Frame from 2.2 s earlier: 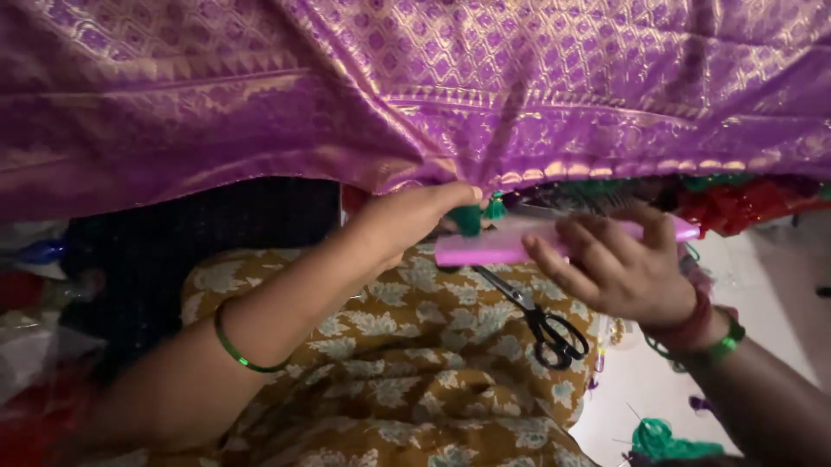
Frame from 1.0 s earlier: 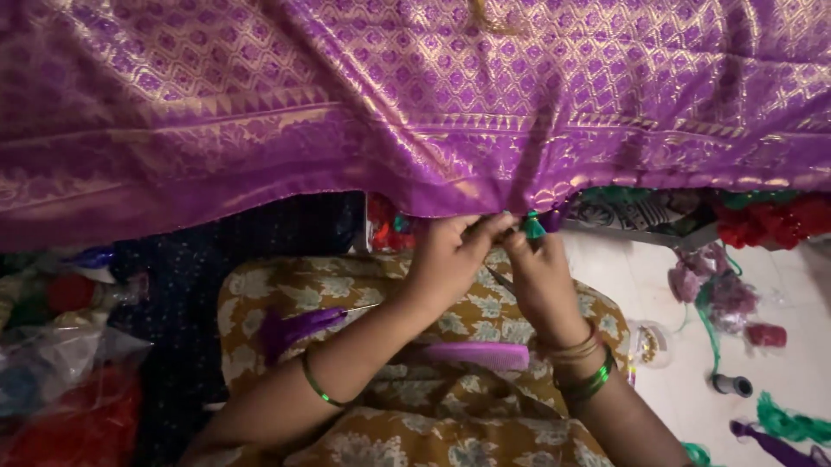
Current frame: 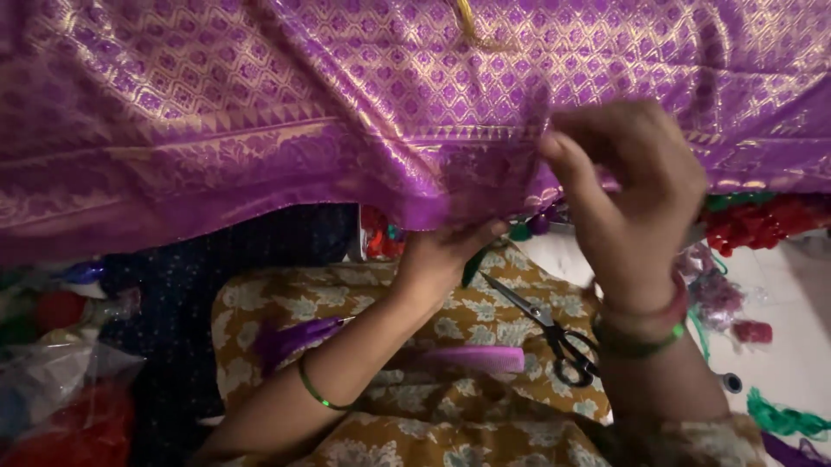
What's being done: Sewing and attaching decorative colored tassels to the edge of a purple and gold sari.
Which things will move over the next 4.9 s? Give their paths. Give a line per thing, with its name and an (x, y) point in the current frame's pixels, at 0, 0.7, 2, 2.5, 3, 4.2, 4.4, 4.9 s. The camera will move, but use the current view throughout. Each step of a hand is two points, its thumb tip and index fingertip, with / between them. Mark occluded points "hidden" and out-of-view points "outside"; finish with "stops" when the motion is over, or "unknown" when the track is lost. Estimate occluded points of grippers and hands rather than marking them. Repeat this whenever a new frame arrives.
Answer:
purple and gold sari: (415, 109) (412, 111) (399, 127) (381, 132) (394, 137) (378, 126) (385, 123) (410, 123)
green silk thread bundle: (473, 263) (483, 263) (487, 244) (482, 254) (476, 264) hidden hidden (439, 238)
left hand: (501, 224)/(504, 209) (502, 226)/(503, 212) (479, 218)/(491, 221) (496, 219)/(505, 222) (492, 218)/(503, 216) (478, 223)/(481, 210) (487, 231)/(489, 227) (482, 229)/(480, 223)
right hand: (548, 127)/(560, 128) (518, 90)/(518, 87) (691, 282)/(681, 276) (500, 291)/(509, 252) (493, 271)/(521, 253) (477, 178)/(475, 174) (499, 209)/(505, 208) (514, 229)/(493, 227)

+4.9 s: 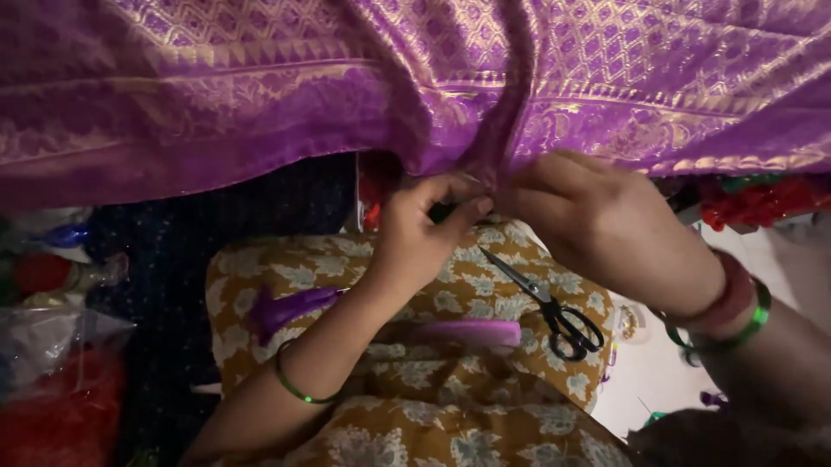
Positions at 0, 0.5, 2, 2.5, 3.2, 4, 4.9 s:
green silk thread bundle: (443, 211) (464, 201) (456, 215) (485, 231) (459, 218) (489, 237) (491, 211)
left hand: (489, 203)/(487, 196) (484, 201)/(481, 186) (494, 205)/(491, 194) (492, 191)/(486, 193) (498, 218)/(502, 210) (489, 209)/(486, 204) (495, 227)/(490, 229)
right hand: (525, 203)/(503, 201) (509, 182)/(509, 166) (515, 193)/(508, 191) (514, 193)/(513, 196) (514, 208)/(520, 203) (514, 204)/(497, 182) (533, 194)/(533, 188)

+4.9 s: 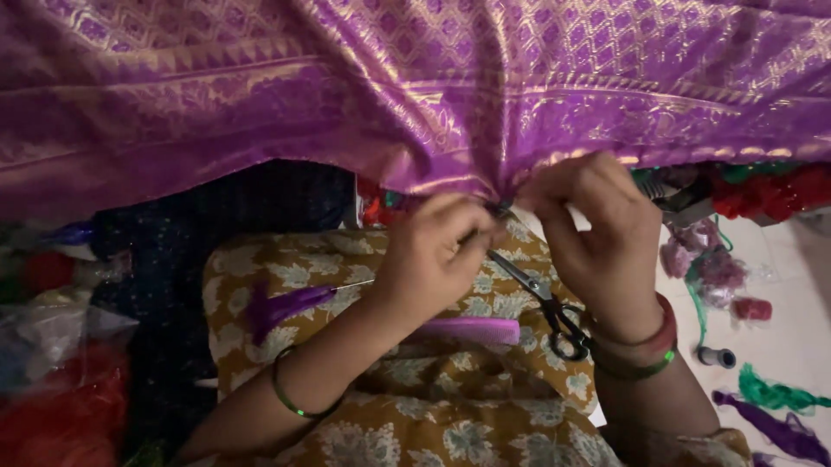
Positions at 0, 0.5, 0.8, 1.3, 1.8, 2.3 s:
green silk thread bundle: (491, 213) (491, 209) (490, 214) (488, 224) (489, 221) (470, 222)
left hand: (496, 229)/(490, 231) (497, 249)/(495, 231) (492, 193)/(532, 180) (491, 208)/(487, 207) (483, 207)/(481, 208) (505, 218)/(498, 208)
right hand: (533, 196)/(532, 190) (514, 223)/(515, 217) (527, 219)/(528, 207) (533, 227)/(515, 210) (540, 222)/(528, 207) (531, 211)/(528, 201)

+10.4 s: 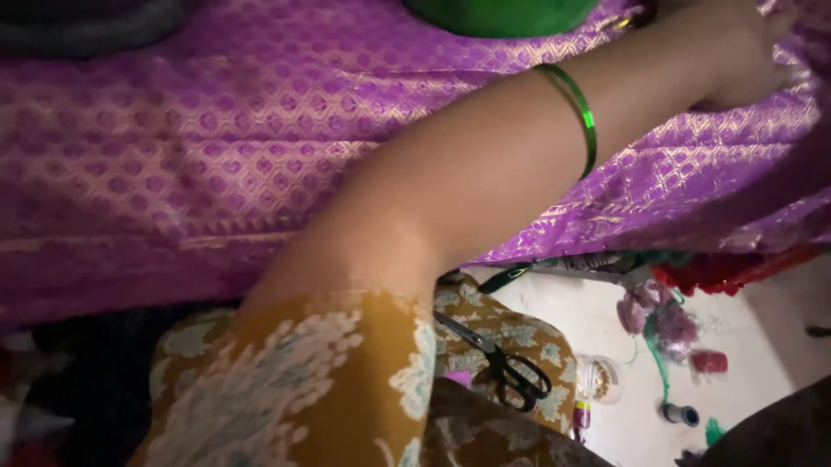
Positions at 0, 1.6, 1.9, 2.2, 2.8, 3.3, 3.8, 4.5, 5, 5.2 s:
black-handled scissors: (493, 354) (493, 354) (493, 354) (493, 354) (493, 354) (470, 360) (479, 355) (521, 363) (598, 346) (600, 347)
purple and gold sari: (364, 123) (362, 121) (380, 145) (414, 189) stops
green silk thread bundle: (504, 278) (504, 278) (504, 278) (504, 278) (504, 278) (457, 305) (474, 268) (474, 284) (474, 295) (474, 299)
left hand: (798, 69)/(798, 0) (827, 44)/(813, 41) unknown

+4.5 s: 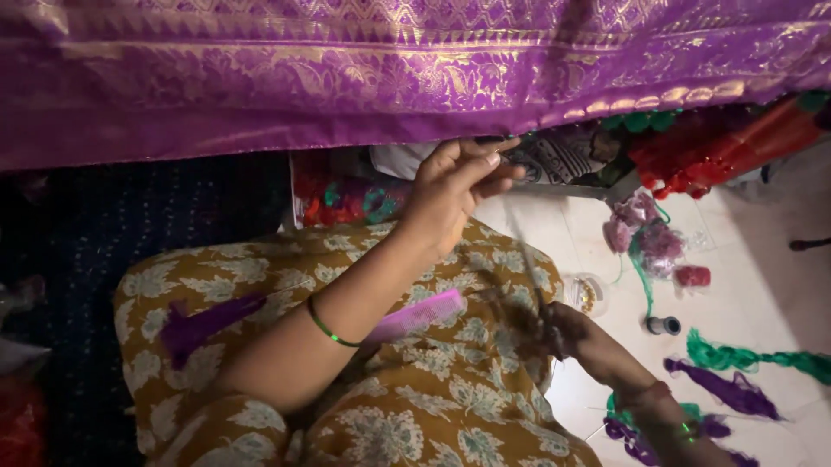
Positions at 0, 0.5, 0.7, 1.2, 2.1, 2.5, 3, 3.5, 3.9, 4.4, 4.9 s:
black-handled scissors: (536, 292) (619, 263) (626, 257) (618, 239) (635, 204) (605, 185) (599, 184) (602, 193) (569, 286) (499, 316) (499, 316)
green silk thread bundle: (492, 178) (485, 194) (481, 201) (495, 168) (472, 195) (476, 178) (475, 208) (477, 204) (424, 210) (440, 206) (504, 216)
left hand: (488, 155)/(488, 155) (503, 168)/(500, 166) (508, 155)/(502, 157) (490, 157)/(492, 154) (489, 164)/(497, 163) (485, 169)/(495, 174) (490, 174)/(500, 181) (491, 175)/(497, 180) (430, 190)/(437, 189) (433, 174)/(454, 176) (370, 204)/(363, 201)
right hand: (552, 350)/(535, 323) (638, 326)/(635, 306) (664, 316)/(648, 304) (651, 286)/(634, 269) (667, 271)/(687, 234) (646, 238)/(637, 191) (639, 235)/(636, 198) (639, 233)/(622, 220) (590, 321)/(565, 292) (468, 217)/(433, 217) (496, 166)/(504, 158)

